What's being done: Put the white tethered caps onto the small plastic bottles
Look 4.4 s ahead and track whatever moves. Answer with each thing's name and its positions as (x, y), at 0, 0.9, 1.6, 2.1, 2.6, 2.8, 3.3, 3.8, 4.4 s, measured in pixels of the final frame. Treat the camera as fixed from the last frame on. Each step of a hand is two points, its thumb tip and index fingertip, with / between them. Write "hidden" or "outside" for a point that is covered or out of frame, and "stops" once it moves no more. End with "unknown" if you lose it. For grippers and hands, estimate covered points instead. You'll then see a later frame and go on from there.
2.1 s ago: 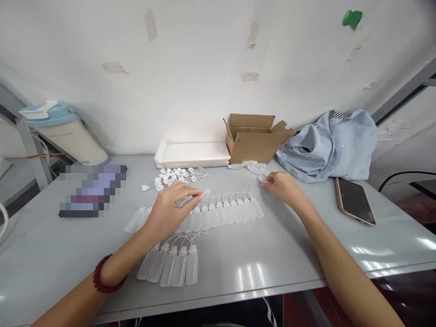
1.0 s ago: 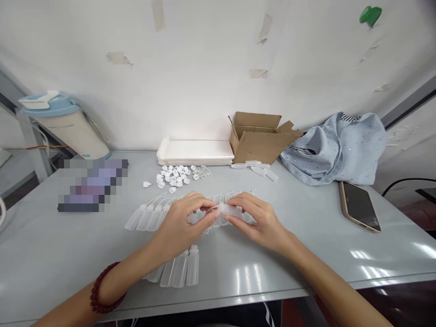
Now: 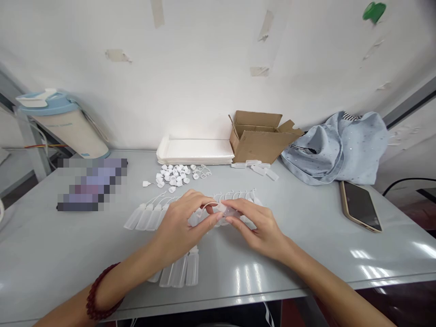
small translucent plastic bottle: (230, 213) (228, 220) (209, 281) (205, 274) (204, 274) (204, 273) stops
white tethered cap: (220, 208) (225, 204) (210, 256) (205, 249) stops
white tethered cap: hidden hidden hidden hidden hidden hidden hidden (202, 171) (191, 175)
left hand: (218, 213)/(217, 212) (224, 228)/(228, 207) (207, 295)/(221, 271) (205, 282)/(213, 265) (201, 281)/(212, 261) (201, 280)/(213, 261) (200, 237)/(208, 222) (207, 175)/(204, 178) (193, 176)/(193, 177)
right hand: (230, 218)/(219, 203) (232, 208)/(217, 202) (247, 183)/(243, 190) (245, 184)/(241, 191) (246, 184)/(242, 191) (246, 183)/(242, 190) (255, 176)/(249, 182) (272, 172)/(267, 168) (274, 178)/(273, 172)

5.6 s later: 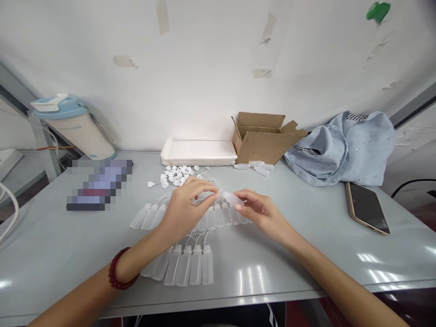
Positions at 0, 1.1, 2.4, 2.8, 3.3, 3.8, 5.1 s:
small translucent plastic bottle: (233, 200) (235, 207) (235, 217) (234, 217) (231, 228) (226, 268) (218, 268)
white tethered cap: (219, 193) (233, 194) (235, 198) (234, 204) (232, 210) (226, 246) (217, 244)
left hand: (217, 195)/(219, 195) (221, 210)/(236, 205) (234, 226)/(241, 204) (224, 215)/(236, 204) (229, 236)/(236, 216) (225, 282)/(231, 255) (217, 276)/(223, 254)
right hand: (236, 203)/(227, 199) (235, 210)/(232, 196) (240, 214)/(226, 201) (233, 214)/(228, 198) (232, 225)/(224, 214) (255, 201)/(250, 206) (248, 198)/(248, 206)

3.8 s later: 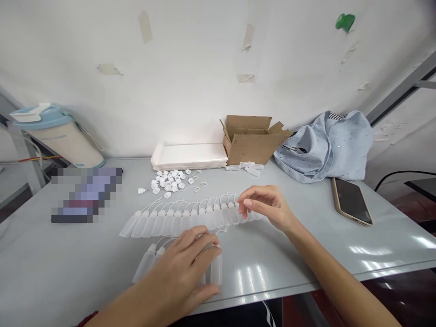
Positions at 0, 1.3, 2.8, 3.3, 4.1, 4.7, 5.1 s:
small translucent plastic bottle: hidden (253, 171) (236, 187) (222, 209) (222, 216) (222, 221) (218, 216)
white tethered cap: hidden hidden (200, 192) (214, 202) (217, 206) (218, 211) (214, 207)
left hand: (217, 284)/(222, 256) (209, 279)/(215, 256) (198, 195)/(200, 199) (210, 208)/(217, 206) (212, 208)/(219, 212) (218, 212)/(222, 216) (215, 210)/(217, 217)
right hand: (242, 202)/(238, 206) (237, 198)/(237, 206) (239, 189)/(240, 184) (224, 213)/(221, 201) (226, 219)/(218, 204) (226, 221)/(217, 206) (221, 221)/(216, 208)

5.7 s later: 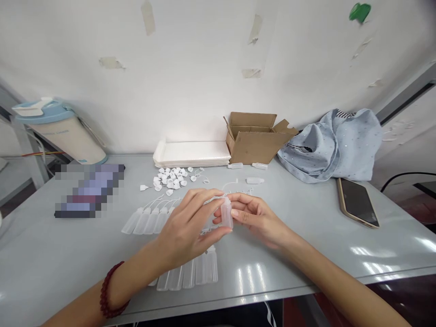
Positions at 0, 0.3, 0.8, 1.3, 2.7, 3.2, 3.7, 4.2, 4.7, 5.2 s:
small translucent plastic bottle: (226, 216) (226, 223) (226, 272) (223, 268) hidden hidden hidden hidden hidden hidden
small translucent plastic bottle: (255, 181) (255, 181) (255, 181) (255, 181) (256, 181) (258, 181) (233, 208) (229, 220) (228, 218) (223, 218)
white tethered cap: hidden hidden hidden (205, 181) (207, 181) (209, 184) (220, 201) (221, 213) (221, 212) (223, 207)
left hand: (228, 226)/(229, 205) (229, 235)/(232, 209) (228, 287)/(224, 265) (223, 283)/(215, 262) (206, 183)/(206, 188) (206, 186)/(208, 191) (214, 204)/(218, 204) (218, 215)/(222, 215) (215, 212)/(224, 213) (217, 219)/(227, 210)
right hand: (232, 211)/(220, 201) (232, 215)/(218, 207) (245, 200)/(244, 209) (252, 182)/(248, 186) (255, 183)/(250, 180) (248, 184)/(247, 180) (228, 216)/(218, 207) (223, 227)/(213, 213) (223, 226)/(220, 208) (225, 214)/(220, 209)

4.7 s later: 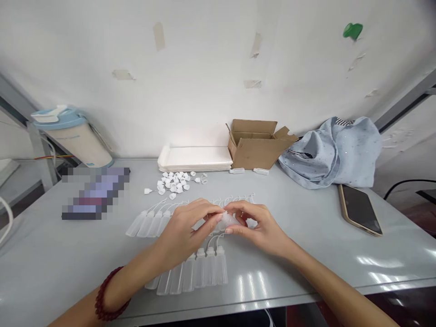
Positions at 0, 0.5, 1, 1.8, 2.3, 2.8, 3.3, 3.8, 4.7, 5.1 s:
small translucent plastic bottle: (231, 221) (228, 222) (229, 222) (228, 224) (227, 232) (231, 268) (230, 268) (230, 268) hidden hidden
white tethered cap: (223, 215) (225, 211) (230, 206) (228, 211) (227, 215) hidden hidden hidden hidden hidden
left hand: (218, 216)/(226, 217) (219, 223)/(229, 214) (228, 236)/(232, 214) (222, 230)/(233, 214) (227, 244)/(234, 222) (228, 282)/(236, 263) (231, 277)/(232, 261) (237, 283)/(234, 261) (204, 181)/(203, 186) (203, 182)/(204, 187)
right hand: (225, 229)/(222, 212) (227, 217)/(222, 213) (233, 210)/(226, 205) (228, 225)/(216, 209) (229, 236)/(217, 224) (252, 203)/(252, 215) (253, 191)/(252, 203) (253, 185)/(252, 195) (262, 180)/(256, 170) (263, 182)/(255, 174)

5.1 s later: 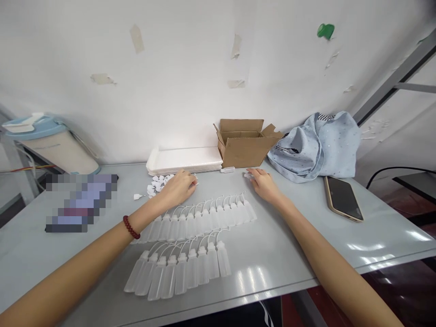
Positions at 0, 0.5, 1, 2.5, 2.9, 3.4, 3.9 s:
small translucent plastic bottle: (249, 175) (241, 184) (215, 219) (216, 229) (235, 266) (233, 267) (233, 261)
white tethered cap: (196, 182) (184, 184) (207, 213) (215, 211) (219, 222) (224, 234) (229, 244)
left hand: (194, 184)/(195, 188) (183, 187)/(184, 187) (202, 216)/(210, 215) (218, 238)/(221, 217) (235, 281)/(237, 253) (232, 276)/(230, 260) (228, 277)/(230, 248)
right hand: (253, 179)/(246, 172) (240, 186)/(234, 178) (216, 225)/(209, 210) (222, 221)/(225, 216) (238, 182)/(242, 201) (233, 186)/(241, 202) (235, 184)/(240, 198)

